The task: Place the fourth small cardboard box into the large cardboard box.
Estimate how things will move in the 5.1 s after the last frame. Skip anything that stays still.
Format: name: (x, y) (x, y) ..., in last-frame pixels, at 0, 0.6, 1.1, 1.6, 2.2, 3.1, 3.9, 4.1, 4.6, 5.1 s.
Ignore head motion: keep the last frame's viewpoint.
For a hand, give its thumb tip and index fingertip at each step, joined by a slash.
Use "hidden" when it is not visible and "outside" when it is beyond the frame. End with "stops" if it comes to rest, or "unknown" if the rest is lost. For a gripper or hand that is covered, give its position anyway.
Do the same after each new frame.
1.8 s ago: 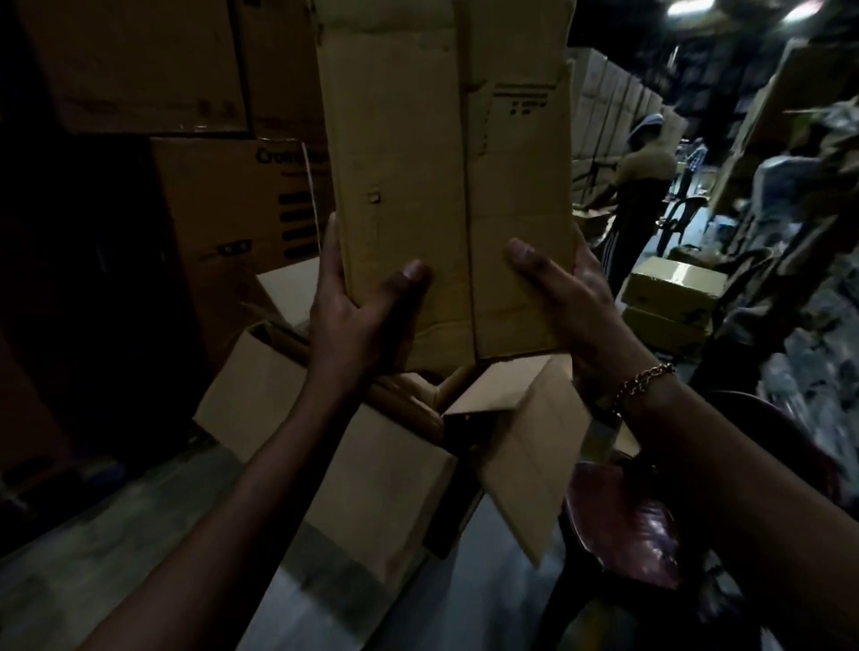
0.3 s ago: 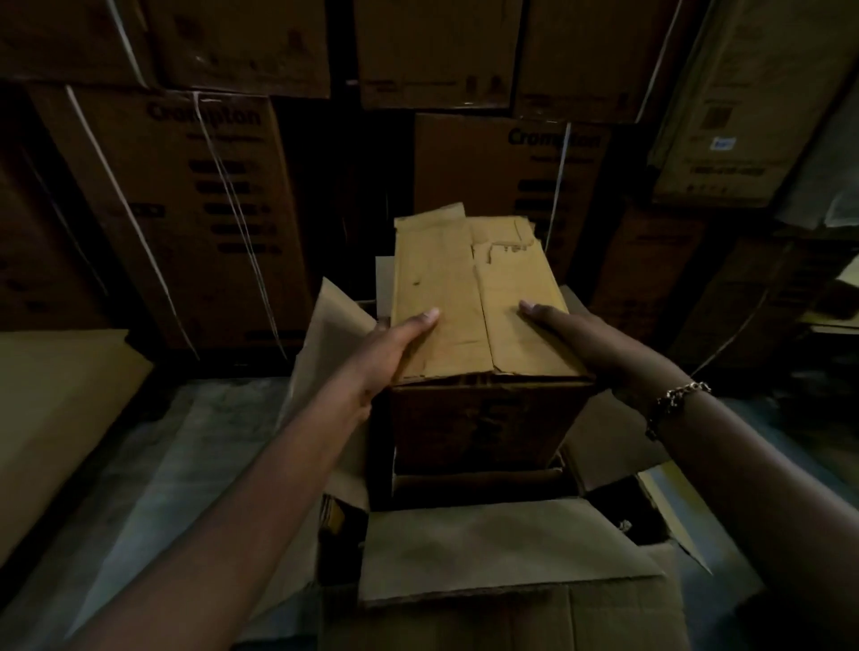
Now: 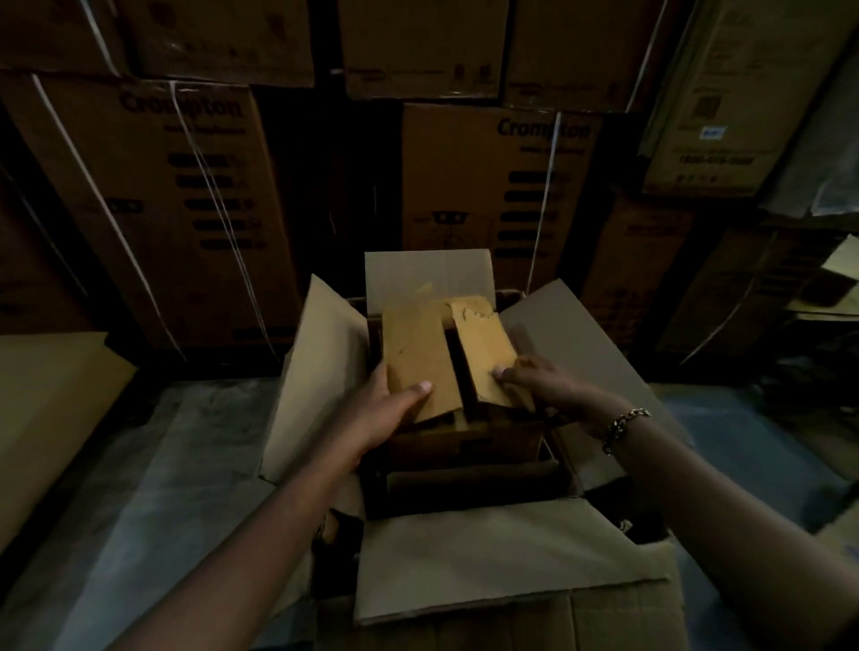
small yellow-brown cardboard box: (456, 378) (449, 396) (454, 400) (455, 406) (451, 411) (446, 399) (446, 402) (446, 399) (459, 395) (461, 417)
left hand: (432, 378)/(393, 362) (463, 430)/(427, 375) (360, 427)/(366, 393) (397, 429)/(389, 404) (451, 465)/(427, 436) (419, 349)/(402, 312) (409, 316)/(389, 333) (410, 320)/(390, 309) (460, 410)/(438, 413) (475, 517)/(452, 486)
right hand: (492, 368)/(508, 369) (456, 419)/(480, 379) (538, 406)/(515, 383) (504, 423)/(519, 450) (473, 458)/(479, 428) (460, 328)/(477, 309) (464, 320)/(485, 318) (466, 330)/(477, 306) (482, 411)/(505, 427) (508, 501)/(500, 482)

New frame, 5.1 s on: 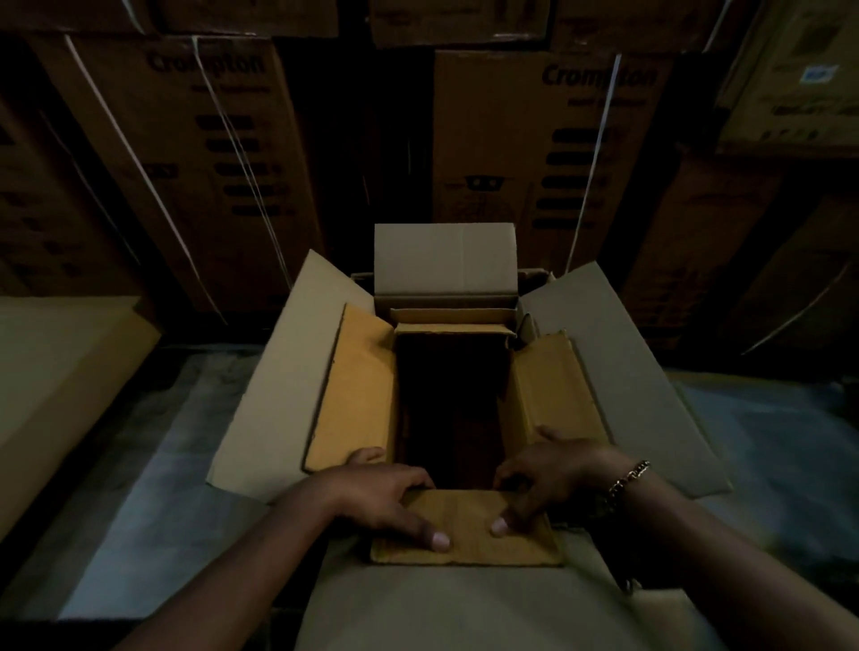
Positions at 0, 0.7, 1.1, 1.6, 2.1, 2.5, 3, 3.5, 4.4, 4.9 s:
small yellow-brown cardboard box: (452, 419) (451, 384) (451, 388) (449, 390) (448, 389) (451, 409) (455, 419) (453, 399) stops
left hand: (449, 538)/(437, 492) (413, 298)/(396, 306) (412, 298)/(394, 309) (410, 301)/(392, 290) (427, 320)/(405, 296) (434, 385)/(408, 337) (444, 467)/(402, 409) (435, 415)/(412, 356) (411, 293)/(389, 295) (411, 295)/(393, 290)
right hand: (492, 521)/(493, 492) (486, 295)/(500, 298) (491, 296)/(500, 310) (485, 308)/(504, 292) (482, 421)/(482, 405) (481, 493)/(505, 392) (485, 486)/(510, 397) (488, 396)/(494, 338) (485, 295)/(507, 296) (482, 295)/(502, 287)

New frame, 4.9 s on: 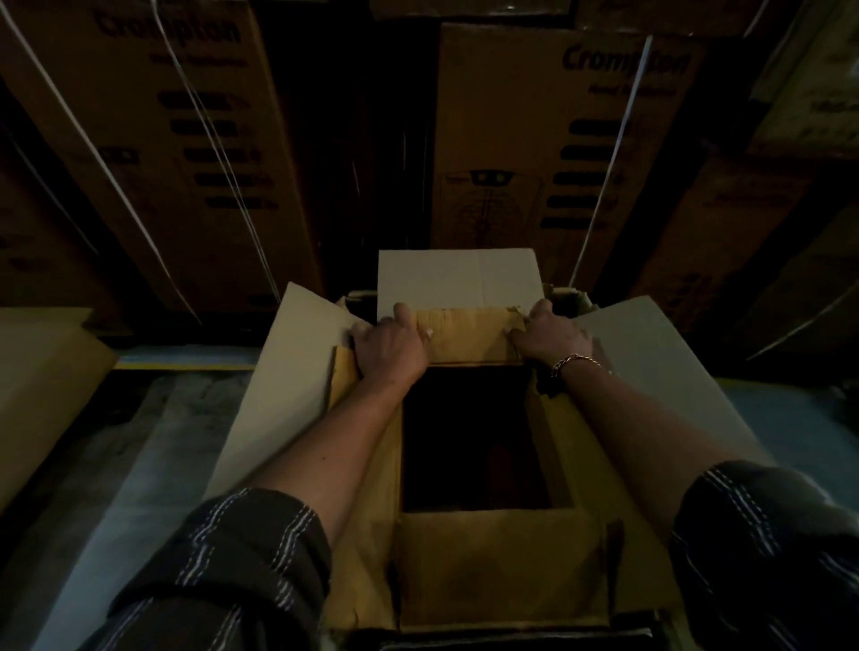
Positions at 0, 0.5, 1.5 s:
small yellow-brown cardboard box: (472, 451) (476, 448) (535, 574)
left hand: (426, 328)/(403, 319) (424, 327)/(384, 287) outside/(389, 540)
right hand: (512, 327)/(534, 315) (515, 344)/(535, 308) outside/(623, 521)

